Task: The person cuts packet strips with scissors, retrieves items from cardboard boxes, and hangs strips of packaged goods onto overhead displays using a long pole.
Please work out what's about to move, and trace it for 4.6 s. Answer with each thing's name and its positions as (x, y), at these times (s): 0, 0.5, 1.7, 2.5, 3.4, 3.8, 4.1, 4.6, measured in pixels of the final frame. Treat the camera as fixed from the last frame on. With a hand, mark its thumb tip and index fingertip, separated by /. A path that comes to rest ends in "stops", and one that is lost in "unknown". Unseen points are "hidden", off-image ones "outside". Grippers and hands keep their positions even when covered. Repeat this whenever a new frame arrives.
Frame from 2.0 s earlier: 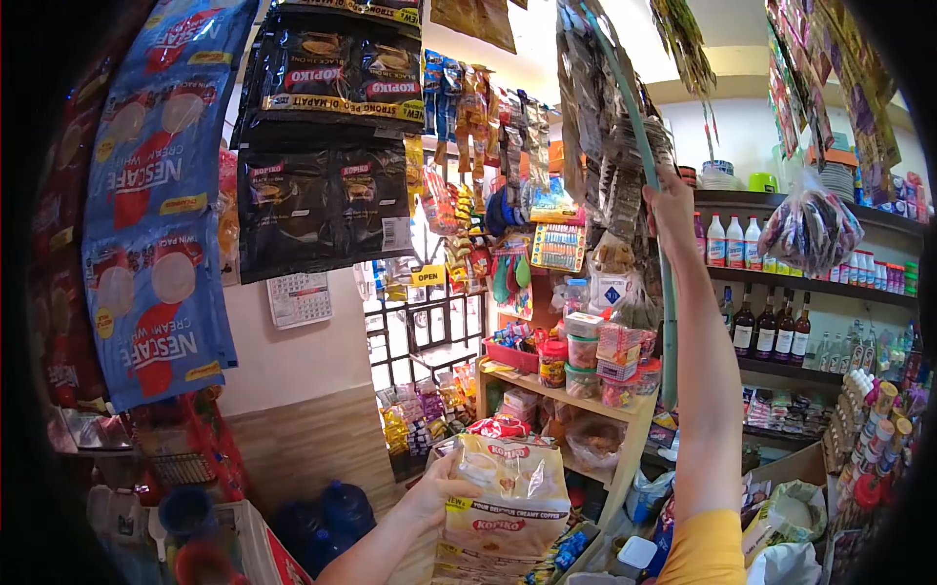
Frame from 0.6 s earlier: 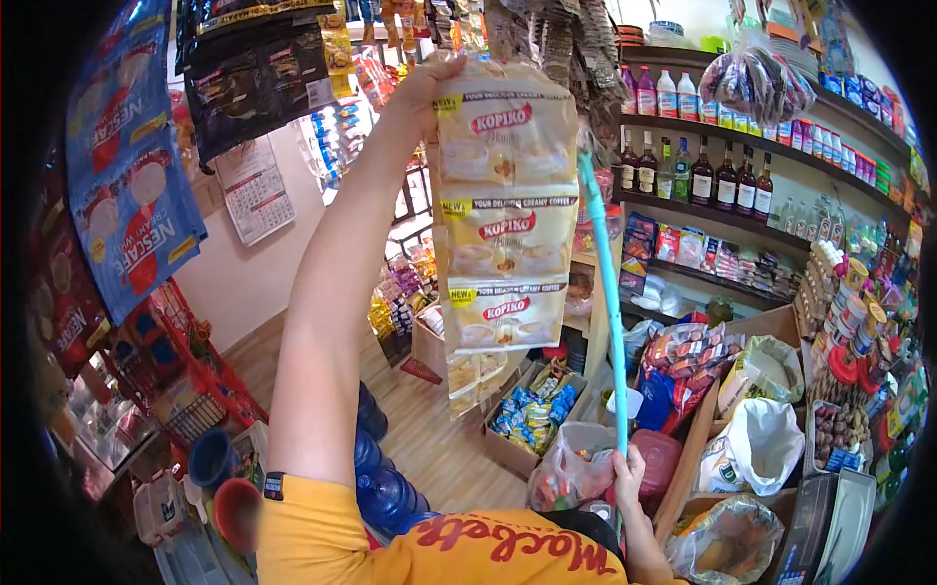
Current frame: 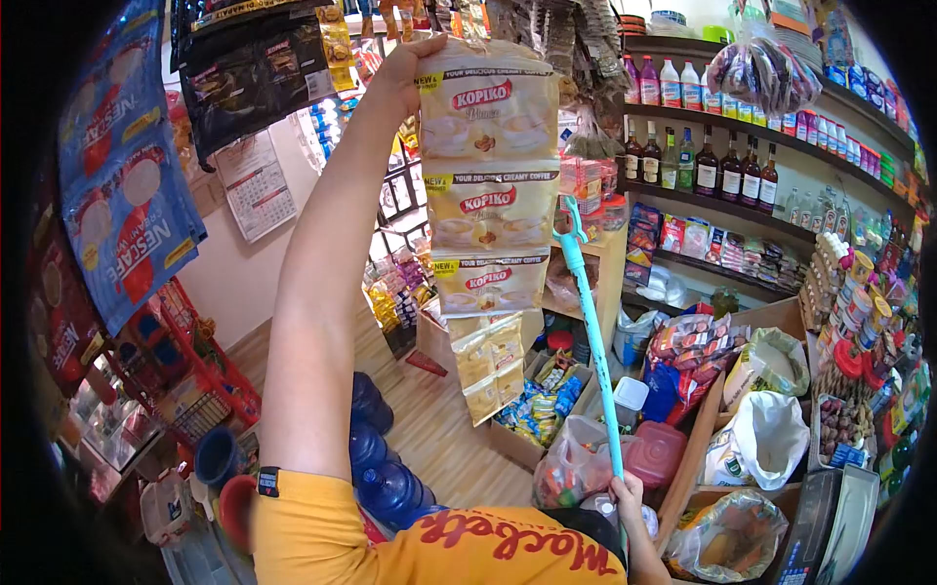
teal forked pole: (602, 369) (611, 383) (603, 338) (543, 386) (540, 281) (551, 174) (544, 121) (581, 117)
cream Kopiko sachet strip: (490, 219) (498, 234) (479, 254) (459, 289) (460, 155) (481, 131) (473, 97) (493, 14)
left hand: (444, 35)/(457, 42) (455, 98)/(469, 98) (462, 115)/(466, 118) (489, 196)/(492, 198) (414, 190)/(438, 184) (458, 88)/(481, 87) (463, 8)/(483, 11) outside
right hand: (615, 479)/(613, 490) (621, 481)/(618, 493) (607, 449)/(601, 449) (570, 444)/(555, 453) (556, 327)/(534, 343) (568, 204)/(539, 220) (540, 330)/(538, 288) (575, 286)/(576, 246)

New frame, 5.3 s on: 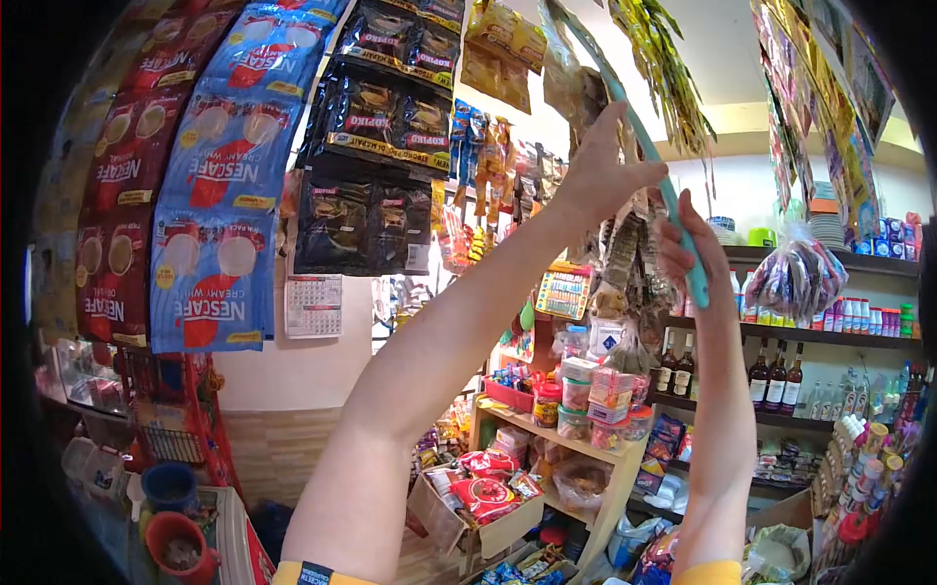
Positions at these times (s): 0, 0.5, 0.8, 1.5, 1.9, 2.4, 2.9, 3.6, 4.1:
teal forked pole: (621, 99) (610, 130) (626, 148) (641, 236) (633, 363) (601, 462) (564, 508) (543, 498) hidden
cream Kopiko sachet strip: (568, 88) (566, 89) (584, 111) (606, 222) (591, 202) (588, 354) (547, 359) (573, 359) hidden
left hand: (662, 171)/(617, 109) (588, 218)/(588, 193) (610, 227)/(610, 194) (625, 190)/(605, 169) (632, 193)/(601, 197) (610, 251)/(610, 249) (552, 221)/(557, 230) (564, 197)/(580, 201) unknown
right hand: (694, 192)/(657, 192) (652, 200)/(622, 198) (673, 213)/(638, 212) (623, 424)/(630, 399) (603, 526)/(617, 511) outside outside outside unknown

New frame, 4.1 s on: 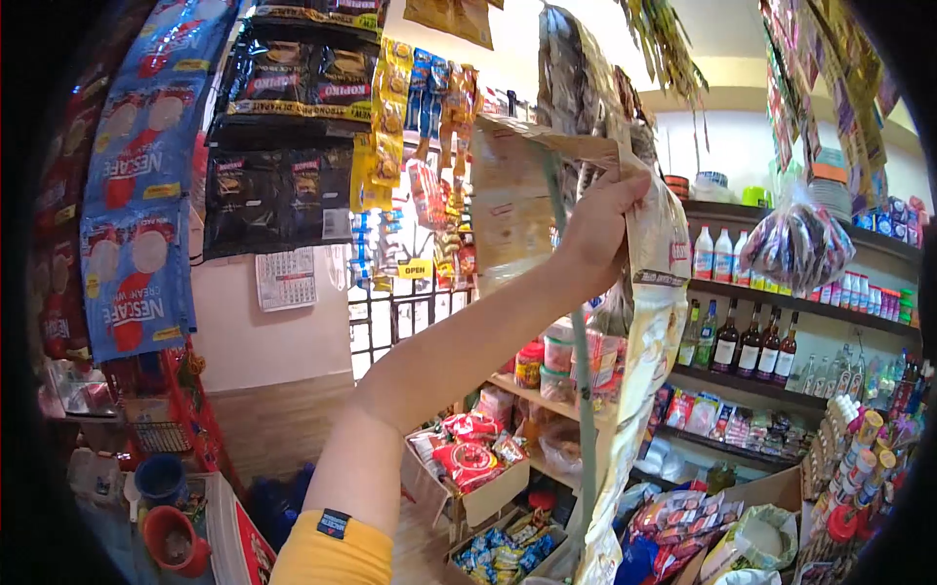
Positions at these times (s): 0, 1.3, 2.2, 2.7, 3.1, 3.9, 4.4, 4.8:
teal forked pole: hidden (599, 120) (590, 88) (575, 429) (533, 437) (535, 395) (593, 429) (587, 452)
cream Kopiko sachet strip: hidden (570, 74) (587, 64) (592, 205) (549, 224) (516, 219) (551, 241) (621, 274)

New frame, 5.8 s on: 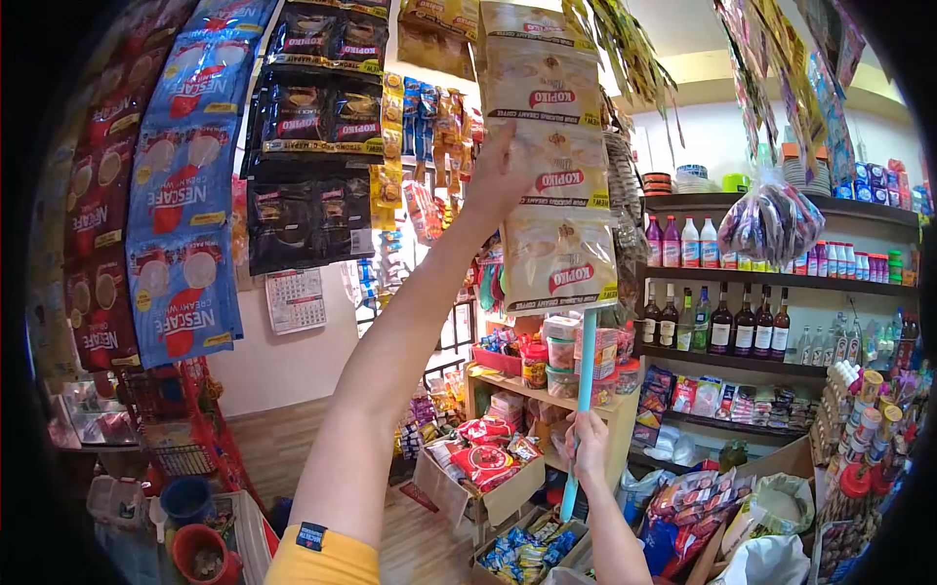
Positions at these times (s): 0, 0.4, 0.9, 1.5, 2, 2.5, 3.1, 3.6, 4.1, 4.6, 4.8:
teal forked pole: (590, 329) (582, 289) (572, 143) (572, 94) (563, 83) (557, 123) (568, 197) (549, 234) (564, 174) (554, 192) (552, 195)
cream Kopiko sachet strip: (549, 154) (548, 128) (483, 71) (498, 75) (482, 105) (481, 128) (482, 132) (497, 146) (495, 151) (488, 170) (493, 174)
left hand: (528, 160)/(512, 123) (545, 145)/(540, 98) (517, 145)/(522, 111) (523, 119)/(504, 104) (478, 157)/(474, 144) (465, 197)/(467, 176) (461, 187)/(465, 168) (477, 212)/(481, 190) (480, 234)/(485, 213) (474, 265)/(480, 239) (476, 260)/(483, 232)
right hand: (582, 413)/(570, 421) (579, 364)/(571, 375) (579, 202)/(569, 212) (573, 103)/(574, 110) (563, 90)/(565, 94) (563, 177)/(562, 169) (547, 321)/(562, 301) (535, 399)/(550, 373) (570, 264)/(581, 241) (560, 275)/(569, 249) (556, 294)/(567, 269)

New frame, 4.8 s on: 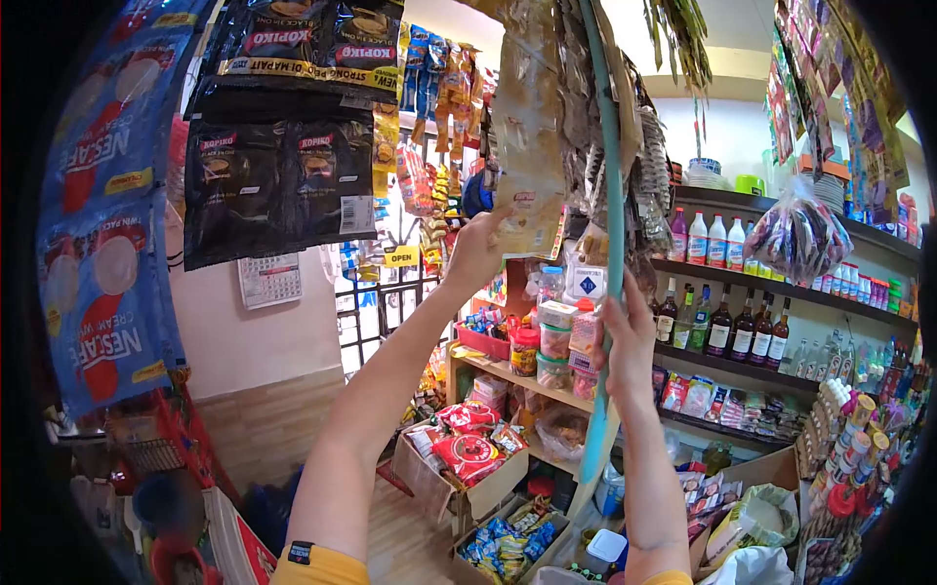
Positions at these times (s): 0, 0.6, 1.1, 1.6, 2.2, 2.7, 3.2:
teal forked pole: (613, 175) (584, 289) (580, 280) (613, 211) (611, 221) (586, 274) (529, 360)
cream Kopiko sachet strip: (530, 139) (537, 156) (559, 112) (568, 104) (558, 132) (554, 167) hidden
left hand: (496, 245)/(507, 210) (537, 219)/(527, 210) (536, 225)/(536, 189) (543, 213)/(552, 173) (536, 230)/(531, 184) (534, 238)/(545, 208) (527, 301)/(547, 290)
right hand: (609, 302)/(619, 271) (576, 506)/(576, 482) (593, 482)/(611, 447) (622, 370)/(642, 322) (630, 383)/(647, 334) (593, 437)/(612, 397) (526, 475)/(535, 461)

